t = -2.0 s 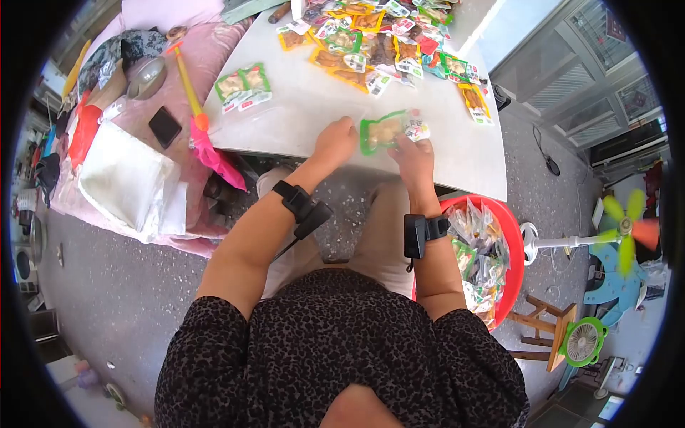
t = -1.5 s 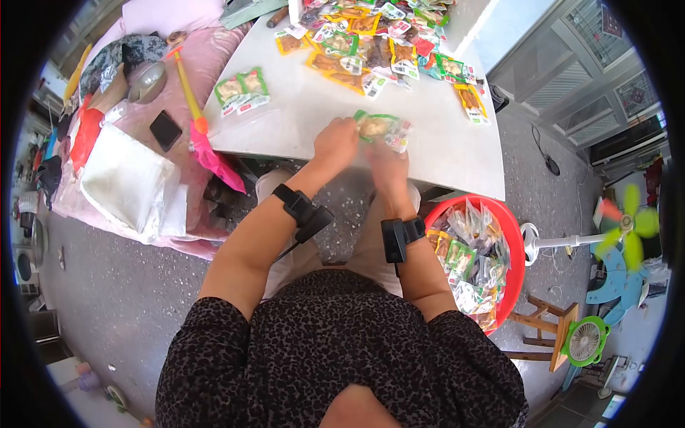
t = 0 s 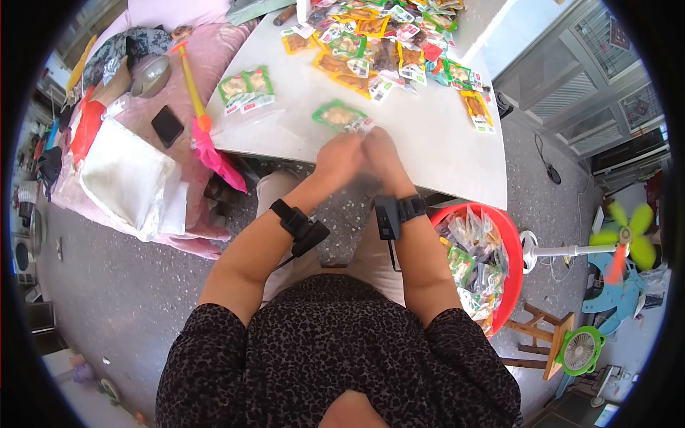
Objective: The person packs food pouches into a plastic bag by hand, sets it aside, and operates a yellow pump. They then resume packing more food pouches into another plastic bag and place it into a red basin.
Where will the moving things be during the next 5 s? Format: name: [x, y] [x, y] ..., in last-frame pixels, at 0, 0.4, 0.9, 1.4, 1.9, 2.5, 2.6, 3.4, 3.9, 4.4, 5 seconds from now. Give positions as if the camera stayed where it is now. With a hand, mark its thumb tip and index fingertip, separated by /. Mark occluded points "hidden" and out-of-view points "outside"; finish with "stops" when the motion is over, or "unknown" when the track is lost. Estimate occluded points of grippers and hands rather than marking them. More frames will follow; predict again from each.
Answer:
green food pouch: [342, 118] [342, 116] [342, 112] [342, 112] [344, 118] [346, 128] [346, 125] [323, 116] [318, 111] stops
green food pouch: [460, 75] [460, 75] [461, 75] [454, 71] [422, 136] [380, 149] [358, 146] [335, 140] [328, 130] [324, 120] [323, 124]
clear plastic zip bag: [337, 121] [337, 118] [337, 114] [338, 114] [340, 122] [344, 138] [349, 139] [332, 133] [323, 128] stops
left hand: [356, 146]/[356, 142] [354, 145]/[352, 141] [355, 146]/[355, 144] [354, 147]/[353, 145] [370, 140]/[368, 140] [380, 160]/[378, 157] [381, 161]/[381, 156] [369, 156]/[367, 152] [358, 164]/[358, 161] stops
right hand: [362, 136]/[358, 138] [415, 109]/[413, 109] [485, 85]/[492, 87] [471, 78]/[470, 78] [448, 142]/[443, 136] [404, 156]/[399, 151] [387, 156]/[378, 150] [371, 137]/[364, 134] [398, 79]/[397, 81] [335, 44]/[342, 34] [350, 32]/[354, 33]

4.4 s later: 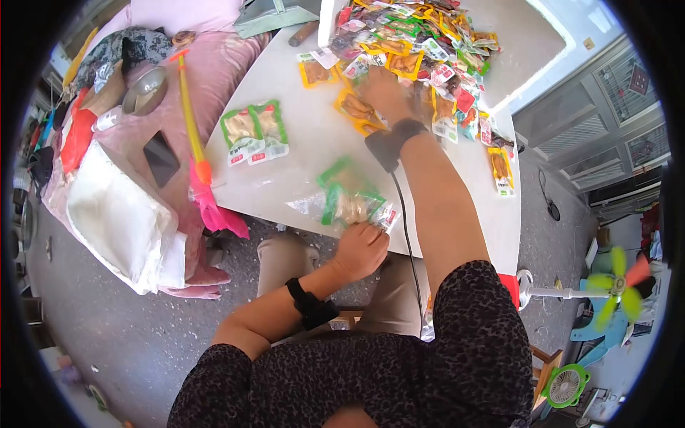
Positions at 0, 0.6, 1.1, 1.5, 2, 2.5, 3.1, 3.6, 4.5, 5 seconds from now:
green food pouch: [342, 175] [341, 178] [347, 194] [362, 212] [366, 216] [361, 217] hidden hidden hidden hidden
green food pouch: [358, 208] [356, 214] [361, 245] [374, 269] [374, 273] [362, 278] hidden hidden hidden hidden
green food pouch: [366, 75] [392, 93] [449, 214] [430, 241] [419, 238] [386, 224] [357, 220] [366, 225] hidden hidden
clear plastic zip bag: [342, 197] [342, 206] [357, 252] [386, 289] [392, 290] [388, 285] [371, 285] [385, 314] outside [498, 377]
left hand: [382, 246]/[386, 238] [381, 245]/[383, 240] [391, 250]/[386, 249] [400, 256]/[397, 250] [401, 269]/[402, 263] [398, 274]/[397, 270] [383, 279]/[385, 270] [372, 276]/[379, 273] [398, 323]/[399, 318] [371, 300]/[376, 294]
right hand: [363, 84]/[372, 71] [393, 83]/[395, 82] [459, 223]/[464, 206] [445, 254]/[450, 240] [427, 254]/[428, 241] [406, 249]/[397, 244] [394, 252]/[388, 247] [417, 237]/[416, 226] [433, 337]/[439, 320] [490, 341]/[488, 336]

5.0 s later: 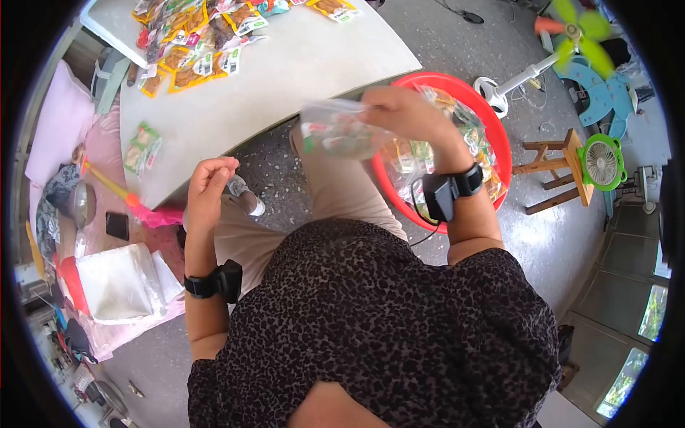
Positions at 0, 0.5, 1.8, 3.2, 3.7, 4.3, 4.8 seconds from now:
clear plastic zip bag: [342, 128] [454, 107] [403, 109] hidden hidden hidden hidden
yellow pump with orange ends: [109, 183] [109, 183] [100, 192] [209, 70] [226, 133] [190, 48] [204, 86]
pile of assorted food pouches: [201, 32] [201, 32] [201, 32] [185, 13] [174, 31] [186, 20] [185, 24]
left hand: [223, 169]/[228, 163] [216, 202]/[219, 201] [118, 204]/[122, 202] [218, 125]/[220, 108] [273, 217]/[280, 190] [202, 95]/[214, 89] [230, 131]/[245, 132]
right hand: [365, 117]/[365, 115] [468, 101]/[469, 102] [310, 131]/[307, 126] [202, 66]/[206, 51] [218, 130]/[220, 120] [176, 46]/[180, 45] [195, 88]/[194, 76]

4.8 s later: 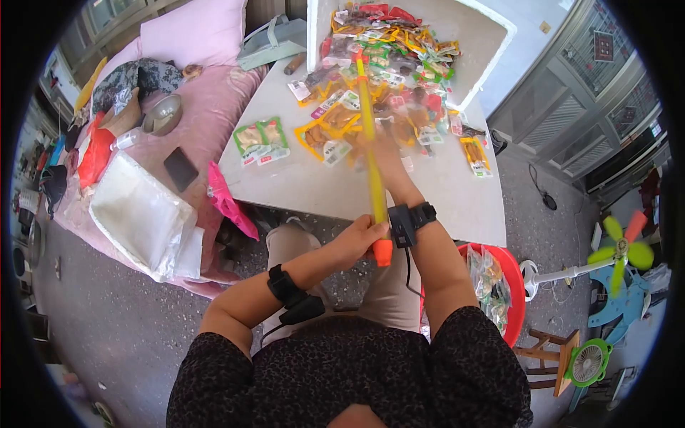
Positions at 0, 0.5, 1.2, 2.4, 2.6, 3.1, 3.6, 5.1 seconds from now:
yellow pump with orange ends: [371, 155] [371, 131] [385, 187] [397, 146] [405, 164] [434, 90] [430, 126] [445, 169]
left hand: [384, 221]/[387, 227] [386, 203]/[391, 211] [412, 289]/[417, 293] [407, 207]/[409, 212] [414, 250]/[412, 257] [430, 119]/[435, 130] [434, 168]/[436, 178] [450, 226]/[447, 234]
right hand: [362, 148]/[365, 135] [366, 124]/[367, 112] [390, 192]/[388, 178] [394, 135]/[394, 125] [405, 164]/[409, 154] [435, 76]/[434, 80] [427, 114]/[429, 110] [445, 156]/[447, 150]

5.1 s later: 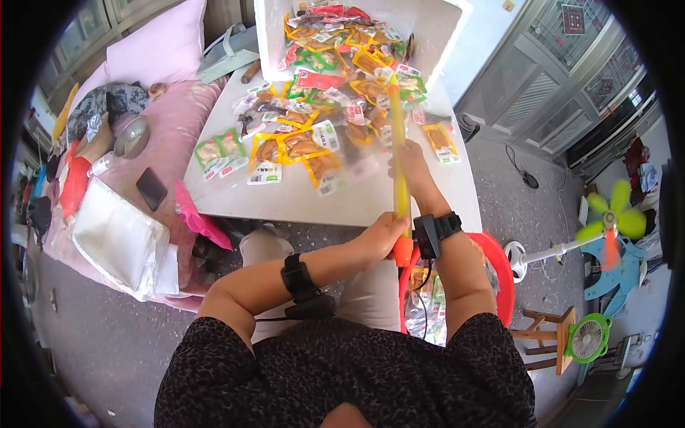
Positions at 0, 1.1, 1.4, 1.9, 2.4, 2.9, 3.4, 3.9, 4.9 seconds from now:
yellow pump with orange ends: [399, 160] [380, 143] [391, 177] [359, 91] [362, 143] [342, 118] [339, 177] [334, 135] [334, 207]
pile of assorted food pouches: [334, 88] [327, 91] [325, 92] [326, 89] [326, 88] [324, 86] [327, 93] [331, 85] [320, 103]
left hand: [407, 219]/[406, 227] [387, 196]/[389, 204] [404, 262]/[404, 269] [368, 132]/[376, 137] [385, 207]/[391, 223] [349, 164]/[356, 172] [384, 248]/[389, 258] [352, 195]/[361, 202] [364, 277]/[372, 288]
right hand: [398, 146]/[403, 140] [379, 131]/[381, 127] [396, 177]/[399, 168] [358, 81]/[358, 85] [362, 138]/[362, 132] [341, 111]/[338, 110] [346, 170]/[339, 165] [331, 127]/[331, 115] [341, 191]/[343, 178]

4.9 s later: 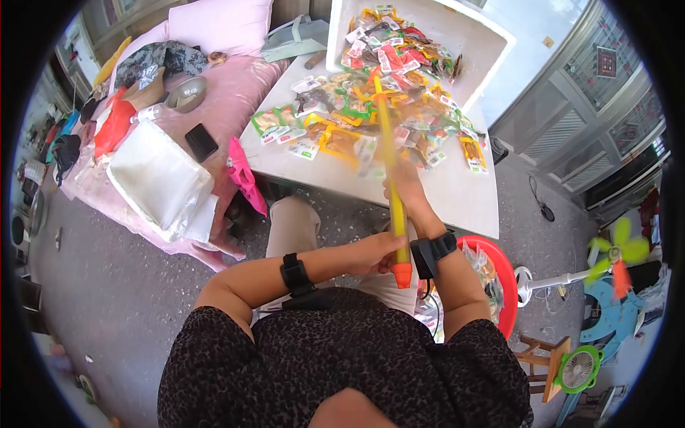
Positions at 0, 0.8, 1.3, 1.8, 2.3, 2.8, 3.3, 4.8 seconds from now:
yellow pump with orange ends: [391, 173] [387, 167] [375, 165] [270, 149] [236, 102] stops
left hand: [403, 238]/[407, 251] [351, 257]/[348, 257] [345, 271]/[340, 263] [281, 250]/[280, 245] [248, 128]/[249, 137] [238, 129]/[229, 132] [268, 228]/[260, 212] [188, 179]/[182, 173]
right hand: [393, 167]/[394, 159] [395, 159]/[402, 151] [371, 177]/[380, 167] [360, 200]/[363, 188] [416, 213]/[418, 205] [437, 217]/[438, 211] [424, 236]/[428, 229] [422, 241]/[428, 231]

